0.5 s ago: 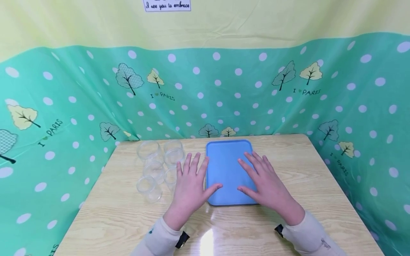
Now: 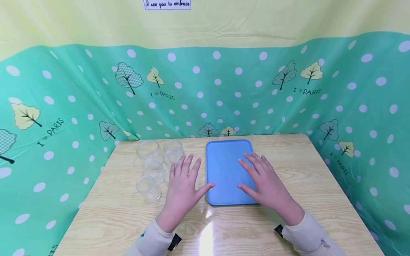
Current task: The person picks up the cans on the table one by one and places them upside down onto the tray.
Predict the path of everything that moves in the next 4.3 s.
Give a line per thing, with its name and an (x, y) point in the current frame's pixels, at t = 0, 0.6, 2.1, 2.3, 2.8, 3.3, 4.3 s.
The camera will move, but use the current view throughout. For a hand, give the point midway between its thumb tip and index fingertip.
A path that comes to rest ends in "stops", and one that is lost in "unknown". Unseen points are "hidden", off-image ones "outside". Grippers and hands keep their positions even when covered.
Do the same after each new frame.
left hand: (204, 173) (187, 170) (181, 178) (181, 179) (179, 180) (178, 180) (177, 183)

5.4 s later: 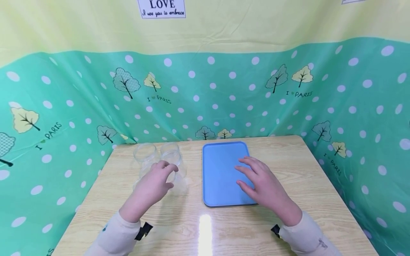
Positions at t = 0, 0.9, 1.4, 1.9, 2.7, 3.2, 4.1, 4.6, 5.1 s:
tall clear plastic can: (177, 181) (185, 174) (190, 170) (197, 171) (201, 169) (204, 169) (213, 174) (214, 176) (215, 177)
left hand: (171, 180) (176, 173) (180, 172) (182, 171) (184, 171) (187, 171) (193, 176) stops

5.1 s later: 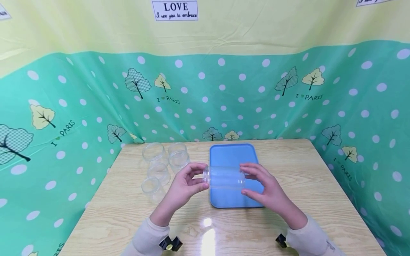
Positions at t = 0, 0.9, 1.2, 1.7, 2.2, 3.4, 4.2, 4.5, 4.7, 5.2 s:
tall clear plastic can: (225, 178) (225, 178) (225, 178) (227, 177) (234, 168) (240, 150) (240, 142) (241, 137) (243, 134) (247, 136)
right hand: (240, 182) (240, 180) (240, 181) (242, 180) (250, 169) (251, 144) (247, 135) (247, 130) stops

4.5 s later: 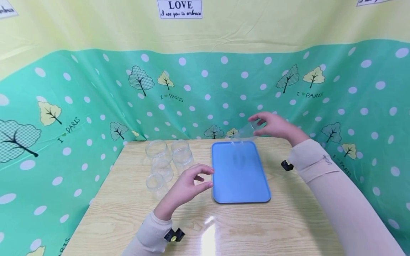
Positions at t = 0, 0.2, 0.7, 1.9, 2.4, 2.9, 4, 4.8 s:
tall clear plastic can: (244, 134) (245, 132) (248, 133) (243, 139) (243, 140) stops
left hand: (212, 180) (212, 181) (210, 181) (212, 183) (212, 184) (213, 185) (213, 189) (212, 189)
right hand: (250, 127) (247, 125) (249, 127) (242, 132) (244, 134) (243, 136) (242, 137) (239, 134)

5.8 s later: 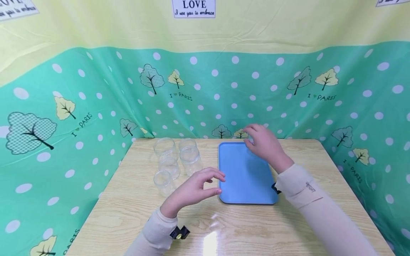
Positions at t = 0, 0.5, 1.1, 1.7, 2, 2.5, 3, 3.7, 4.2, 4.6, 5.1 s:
left hand: (221, 188) (223, 188) (223, 189) (225, 191) (224, 191) (222, 190) (206, 193) (177, 176) (169, 178) (166, 182) (166, 181)
right hand: (242, 136) (239, 146) (247, 160) (260, 169) (252, 173) (254, 173) (248, 180) (239, 188) (237, 192) stops

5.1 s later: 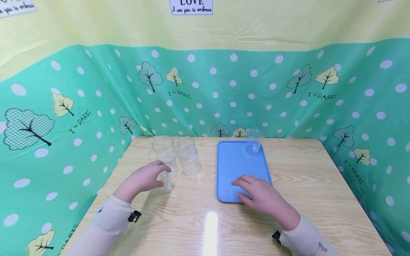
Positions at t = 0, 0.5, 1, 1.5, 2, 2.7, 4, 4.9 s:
small clear plastic can: (164, 182) (164, 182) (169, 182) (177, 181) (187, 179) (197, 174) (215, 170) (222, 170)
left hand: (163, 179) (162, 180) (165, 181) (173, 182) (180, 179) (188, 176) (200, 173) (205, 175)
right hand: (232, 192) (234, 190) (237, 187) (241, 184) (243, 182) (246, 181) (249, 178) (245, 176)

